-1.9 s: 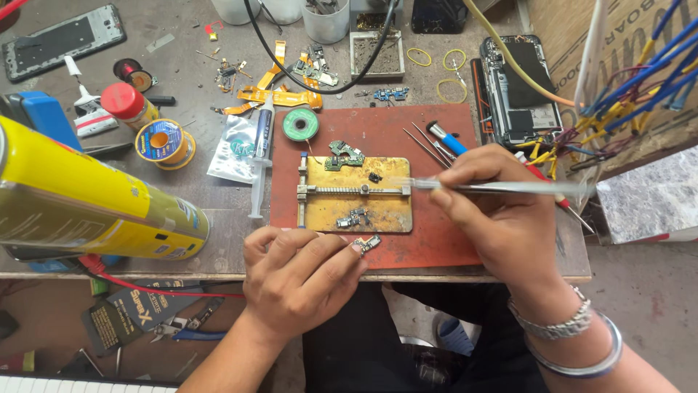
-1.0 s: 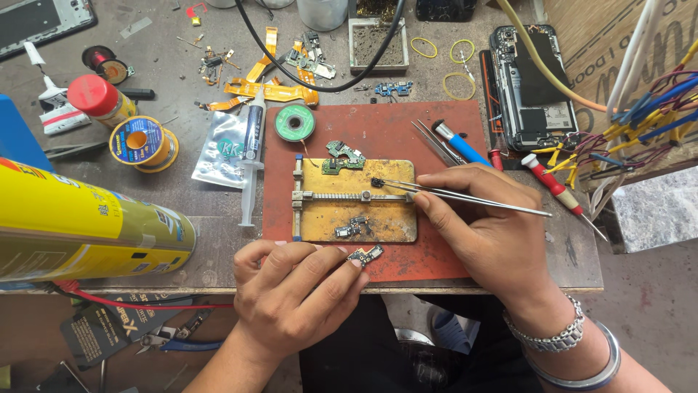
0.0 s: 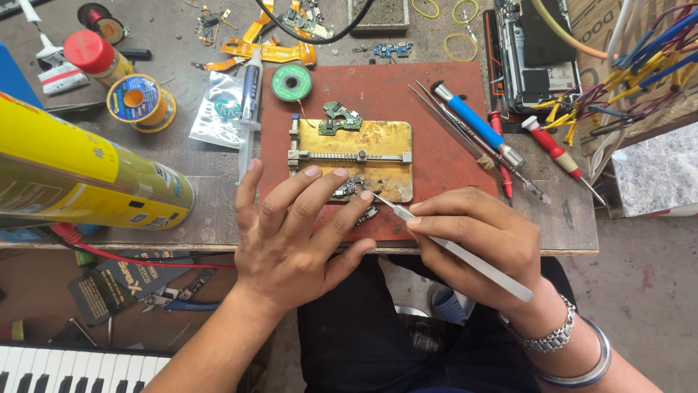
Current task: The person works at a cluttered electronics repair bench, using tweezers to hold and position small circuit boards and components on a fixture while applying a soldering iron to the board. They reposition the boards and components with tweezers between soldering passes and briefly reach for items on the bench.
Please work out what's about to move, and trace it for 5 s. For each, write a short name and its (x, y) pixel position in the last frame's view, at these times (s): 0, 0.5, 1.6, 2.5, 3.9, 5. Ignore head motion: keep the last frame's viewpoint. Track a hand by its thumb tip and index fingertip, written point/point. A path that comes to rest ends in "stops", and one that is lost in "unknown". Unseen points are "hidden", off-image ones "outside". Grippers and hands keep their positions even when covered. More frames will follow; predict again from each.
long steel tweezers: (456, 249) (466, 246) (469, 233) (465, 235) (468, 238) (471, 237)
right hand: (420, 236)/(416, 220) (428, 231)/(422, 216) (425, 217)/(429, 205) (424, 220)/(424, 207) (427, 219)/(429, 210) (428, 217)/(429, 211)

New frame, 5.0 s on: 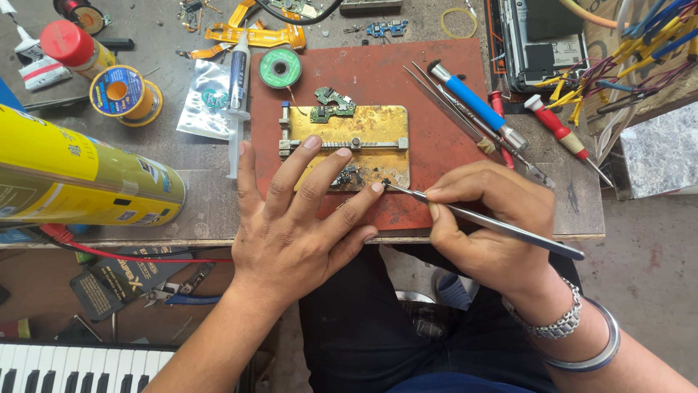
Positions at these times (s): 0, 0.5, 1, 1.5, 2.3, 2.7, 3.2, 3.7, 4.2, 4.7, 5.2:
right hand: (438, 202)/(440, 195) (428, 201)/(437, 193) (434, 196)/(440, 188) (427, 203)/(434, 195) (431, 201)/(437, 193) (425, 199)/(437, 195) (426, 197)/(436, 192) (429, 201)/(439, 190) (426, 195)/(436, 188) (426, 207)/(423, 191) (426, 204)/(426, 190)

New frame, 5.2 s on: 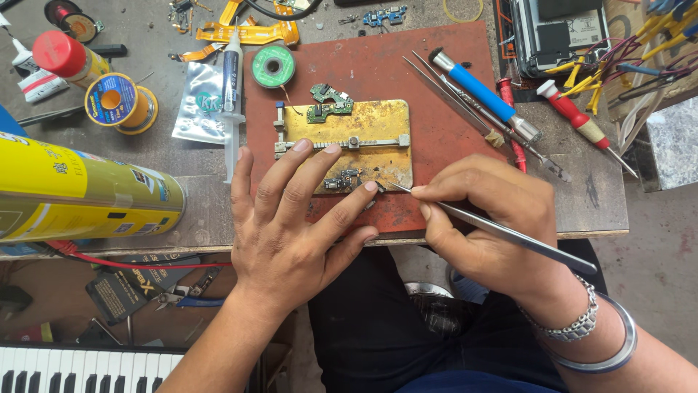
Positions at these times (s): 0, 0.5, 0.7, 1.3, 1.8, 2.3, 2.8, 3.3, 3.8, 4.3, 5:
long steel tweezers: (493, 228) (480, 217) (473, 214) (493, 219) (497, 234) (497, 237) (458, 231) (458, 235) (493, 237) stops
tiny black component: (380, 188) (381, 188) (381, 188) (381, 186) (381, 185) (374, 170) stops
left hand: (379, 229)/(371, 186) (378, 228)/(372, 185) (379, 228)/(373, 185) (379, 229)/(373, 183) (378, 228)/(372, 185) (379, 235)/(366, 176) (378, 232)/(365, 172) (330, 197)/(308, 161) (331, 195)/(293, 155) (330, 195)/(304, 161) (333, 195)/(311, 163)
right hand: (427, 203)/(425, 189) (420, 189)/(420, 172) (422, 188)/(419, 172) (429, 192)/(433, 180) (435, 207)/(438, 192) (432, 208)/(435, 193) (411, 201)/(411, 185) (409, 208)/(409, 192) (434, 207)/(437, 194) stops

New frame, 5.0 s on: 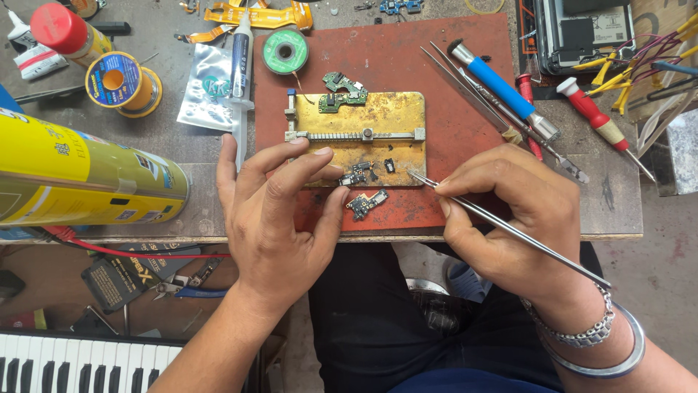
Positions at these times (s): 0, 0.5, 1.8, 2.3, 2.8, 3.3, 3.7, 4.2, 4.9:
long steel tweezers: (509, 229) (508, 230) (471, 226) (479, 231) stops
left hand: (341, 187)/(322, 153) (340, 185)/(323, 155) (343, 202)/(348, 188) (349, 204)/(359, 187) (349, 204)/(359, 187) (347, 201)/(359, 185) (351, 205)/(360, 185) (349, 207)/(360, 184) (341, 205)/(355, 181)
right hand: (448, 202)/(452, 189) (448, 201)/(453, 189) (408, 211)/(413, 188) (411, 214)/(413, 190) (415, 214)/(414, 192) (412, 212)/(414, 186) (410, 213)/(411, 188) (415, 212)/(415, 187) (418, 211)/(418, 185)

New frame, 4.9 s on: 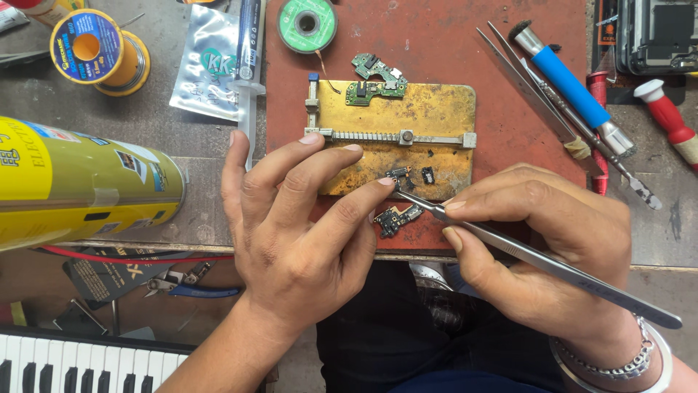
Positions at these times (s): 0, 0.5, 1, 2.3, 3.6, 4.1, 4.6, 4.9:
long steel tweezers: (534, 258) (525, 260) (520, 258) (514, 258) (431, 346) (275, 305) (268, 284) (212, 248)
left hand: (366, 211)/(385, 188) (367, 211)/(386, 191) (369, 210)/(383, 192) (366, 211)/(385, 188) (372, 229)/(377, 234) (342, 233)/(318, 247) (329, 238)/(311, 243) (298, 232)/(280, 229)
right hand: (456, 228)/(462, 201) (446, 226)/(451, 205) (446, 225)/(448, 205) (444, 226)/(444, 202) (427, 291)/(419, 256) outside outside (672, 174)/(670, 135)

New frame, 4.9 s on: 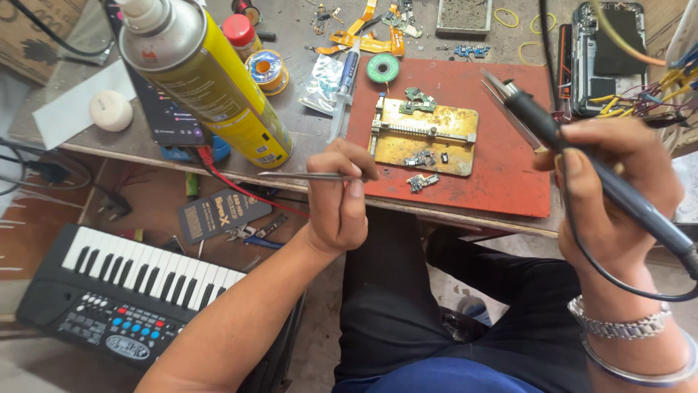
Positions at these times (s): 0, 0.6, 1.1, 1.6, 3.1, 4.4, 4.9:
long steel tweezers: (311, 176) (148, 202) (192, 186) (192, 182) (175, 186) (93, 137) (129, 189)
grey corded soldering iron: (594, 172) (551, 168) (545, 167) stops
left hand: (359, 179)/(352, 169) (187, 206)/(184, 199) (203, 181)/(193, 166) (204, 177)/(193, 164) (190, 177)/(183, 185) (119, 121)/(120, 123) (188, 205)/(196, 198)
right hand: (564, 144)/(569, 130) (545, 161)/(546, 144) (538, 162)/(538, 144) stops

